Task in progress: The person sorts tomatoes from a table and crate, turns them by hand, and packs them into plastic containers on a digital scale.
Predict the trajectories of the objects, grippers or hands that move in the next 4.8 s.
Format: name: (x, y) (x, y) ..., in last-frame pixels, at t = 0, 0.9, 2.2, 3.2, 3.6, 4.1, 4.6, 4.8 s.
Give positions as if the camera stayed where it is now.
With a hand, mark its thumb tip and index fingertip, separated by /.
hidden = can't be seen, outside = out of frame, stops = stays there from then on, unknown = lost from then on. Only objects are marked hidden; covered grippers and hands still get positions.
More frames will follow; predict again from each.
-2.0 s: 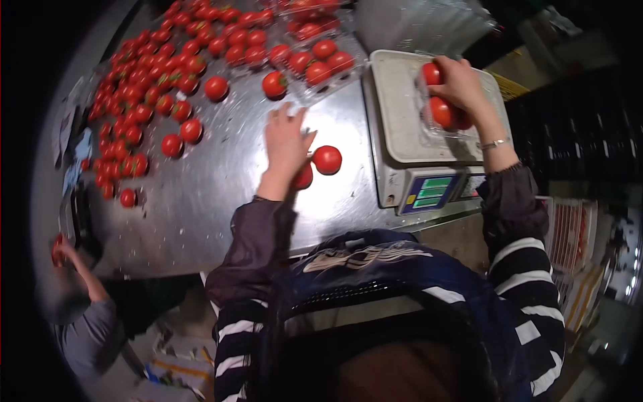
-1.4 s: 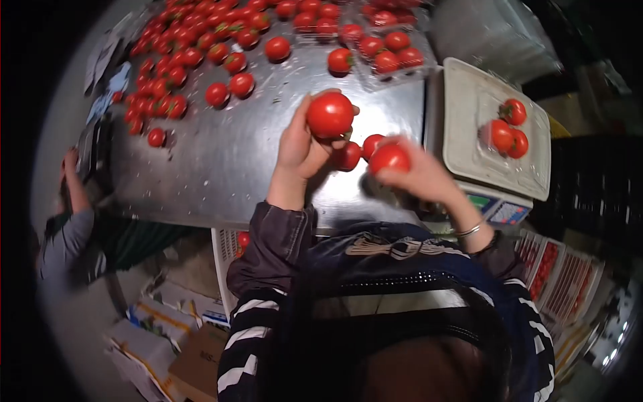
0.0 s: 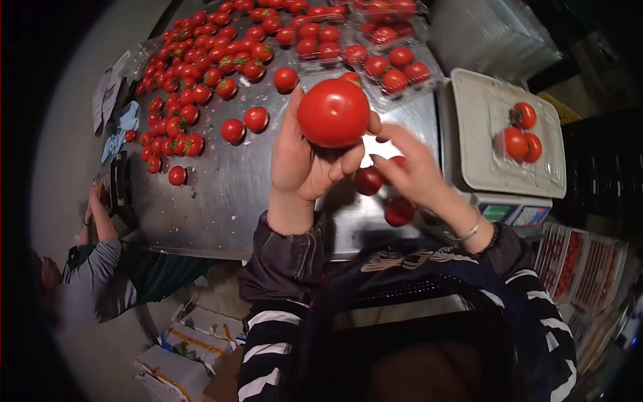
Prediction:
red tomato: (334, 113) (528, 114) (506, 107) stops
red tomato with yellow-green calyx: hidden (350, 155) (350, 155) (342, 149) (361, 175) (486, 223) (546, 228) (557, 217)
left hand: (296, 87)/(354, 89) (543, 140)/(544, 98) (498, 198)/(507, 179) (350, 160)/(344, 136) (372, 191)/(369, 146) (459, 247)/(485, 177) (561, 237)/(544, 189) (564, 203)/(551, 194)
right hand: (369, 162)/(372, 135) (561, 151)/(561, 137) (520, 174)/(517, 139) (509, 179)/(524, 145) (416, 215)/(432, 148) (524, 225)/(486, 185) (518, 253)/(565, 207) (539, 248)/(568, 192)

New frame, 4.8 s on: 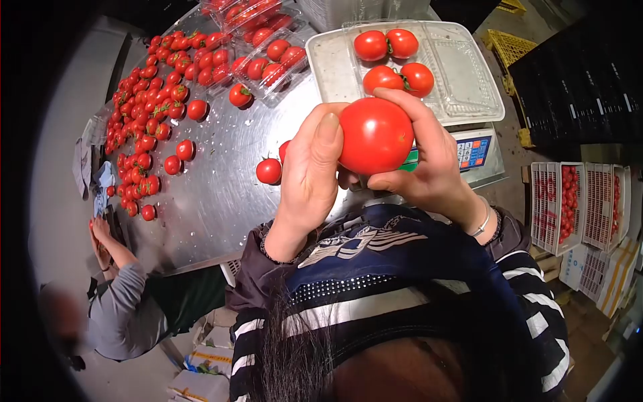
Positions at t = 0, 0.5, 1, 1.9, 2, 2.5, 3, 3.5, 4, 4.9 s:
clear plastic clamshell container: (393, 63) (393, 63) (393, 63) (393, 63) (393, 63) (393, 63) (397, 69) (393, 72) (391, 73) (281, 107)
red tomato: (371, 45) (371, 45) (371, 45) (371, 45) (371, 45) (371, 45) (371, 45) (368, 88) (372, 104) (321, 142)
red tomato: (402, 43) (402, 43) (402, 43) (402, 43) (402, 43) (402, 43) (402, 43) (382, 43) (355, 73) (280, 124)
red tomato: (383, 81) (383, 81) (383, 81) (383, 81) (383, 81) (383, 81) (383, 81) (407, 95) (421, 80) (332, 79)
red tomato: (416, 79) (416, 79) (416, 79) (416, 79) (416, 79) (416, 79) (416, 79) (418, 53) (406, 54) (304, 63)
red tomato with yellow-green calyx: (374, 136) (438, 78) (411, 35) (399, 56) (400, 55) (400, 54) (401, 52) (396, 58) (392, 67) (298, 97)
left hand: (325, 114)/(363, 111) (375, 107)/(375, 116) (404, 95)/(389, 60) (307, 119)/(284, 105) (311, 117)/(290, 99) (434, 64)/(412, 34) (406, 60)/(388, 30) (387, 103)/(358, 92) (328, 49)/(333, 60) (231, 123)/(250, 100)
right hand: (360, 188)/(379, 94) (476, 65)/(416, 70) (408, 45)/(417, 12) (534, 91)/(532, 82) (532, 86)/(529, 76) (448, 64)/(441, 48) (455, 35)/(455, 19) (392, 23)/(383, 23) (413, 22)/(414, 34) (269, 26)/(287, 32)

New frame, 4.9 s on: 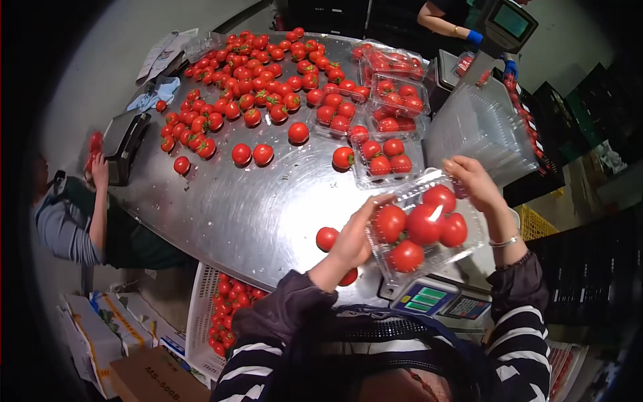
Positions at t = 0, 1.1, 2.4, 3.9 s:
clear plastic clamshell container: (420, 227) (342, 101) (350, 93) (350, 93)
clear plastic clamshell container: hidden hidden (510, 204) (468, 241)
red tomato: (406, 256) (328, 110) hidden hidden
red tomato: (451, 229) (349, 111) hidden hidden
red tomato with yellow-green calyx: (426, 224) (342, 91) hidden hidden
left hand: (371, 201)/(391, 195) (313, 100)/(321, 103) (504, 224)/(497, 211) (312, 246)/(317, 227)
right hand: (445, 162)/(450, 176) (475, 122)/(480, 127) (483, 277)/(497, 264) (344, 244)/(351, 227)

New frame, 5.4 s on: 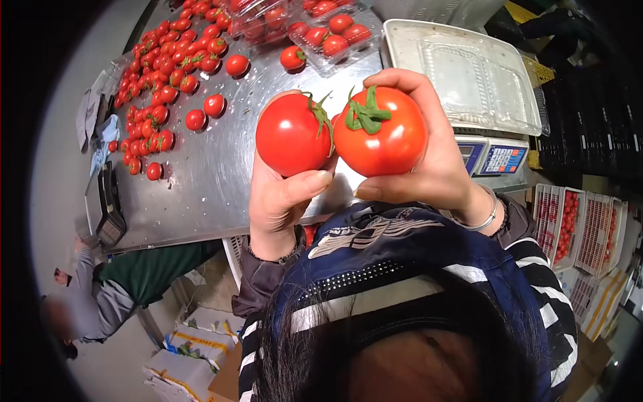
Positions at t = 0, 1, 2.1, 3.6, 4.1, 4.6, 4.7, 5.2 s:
clear plastic clamshell container: (472, 85) (472, 85) (459, 74) (452, 68) stops
red tomato with green calyx: (293, 135) (498, 73) hidden hidden hidden hidden hidden hidden
red tomato with green calyx: (380, 131) (530, 86) (505, 104) (493, 94) stops
red tomato with green calyx: hidden hidden hidden (233, 94) (274, 108) (281, 142) (284, 140) (289, 132)
red tomato with green calyx: hidden hidden hidden (135, 114) (139, 107) (145, 96) (134, 102) (153, 101)
left hand: (320, 169)/(304, 99) (512, 89)/(489, 51) (489, 108)/(495, 89) (223, 89)/(228, 80) (175, 90)/(167, 85) (170, 95)/(154, 81) (165, 100)/(147, 80) (145, 103)/(174, 77)
right hand: (359, 194)/(367, 77) (545, 84)/(524, 64) (504, 120)/(501, 72) (234, 102)/(251, 84) (272, 103)/(282, 100) (289, 157)/(276, 129) (289, 157)/(281, 128) (270, 142)/(264, 103)

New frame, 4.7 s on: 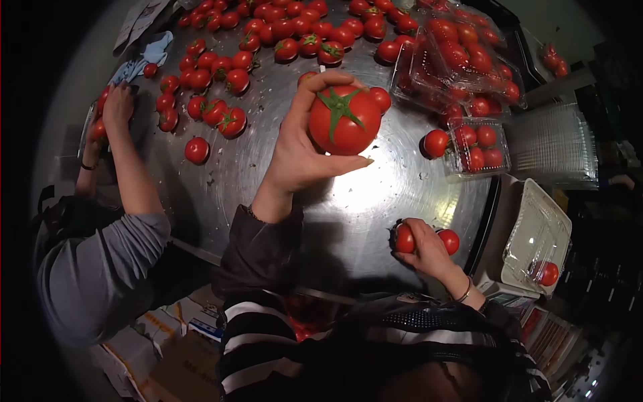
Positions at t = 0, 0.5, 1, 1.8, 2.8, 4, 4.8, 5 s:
red tomato with green calyx: (405, 238) (419, 236) stops
red tomato with green calyx: (344, 120) (379, 157) (370, 193) (367, 229) stops
red tomato with green calyx: (232, 122) (232, 122) (232, 122) (228, 121) (415, 185) (408, 188) (441, 186) (474, 209)
red tomato with green calyx: hidden hidden hidden hidden hidden (268, 64) (356, 98) (392, 117)
left hand: (373, 152)/(348, 74) (335, 121)/(398, 124) (367, 194)/(354, 168) (257, 131)/(247, 111) (297, 26)/(297, 21) (276, 73)/(269, 51) (323, 20)/(328, 26) (365, 79)/(398, 93)
right hand: (399, 254)/(406, 222) (402, 242)/(422, 204) (400, 225)/(397, 195) (410, 244)/(416, 221) (399, 190)/(412, 174) (408, 184)/(407, 176) (464, 179)/(435, 170) (503, 201)/(465, 190)

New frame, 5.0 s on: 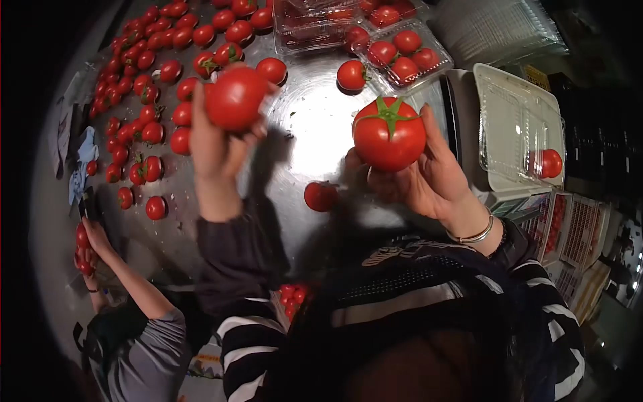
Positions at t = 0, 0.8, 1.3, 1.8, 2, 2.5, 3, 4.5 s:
red tomato with green calyx: (389, 134) (567, 323) (592, 235) (603, 162) (579, 146) (568, 148) hidden (566, 147)
red tomato with green calyx: (237, 98) (532, 322) (571, 241) (590, 152) (568, 128) (557, 137) stops
left hand: (197, 84)/(244, 66) (524, 319)/(549, 296) (570, 234)/(576, 214) (599, 149)/(580, 120) (574, 132)/(561, 109) (561, 136)/(557, 117) (521, 196)/(512, 179) (544, 171)/(548, 146)
right hand: (426, 105)/(361, 119) (526, 300)/(588, 273) (600, 211)/(580, 208) (600, 160)/(595, 135) (569, 146)/(576, 122) (584, 150)/(589, 140) (577, 188)/(579, 180) (561, 146)/(565, 132)

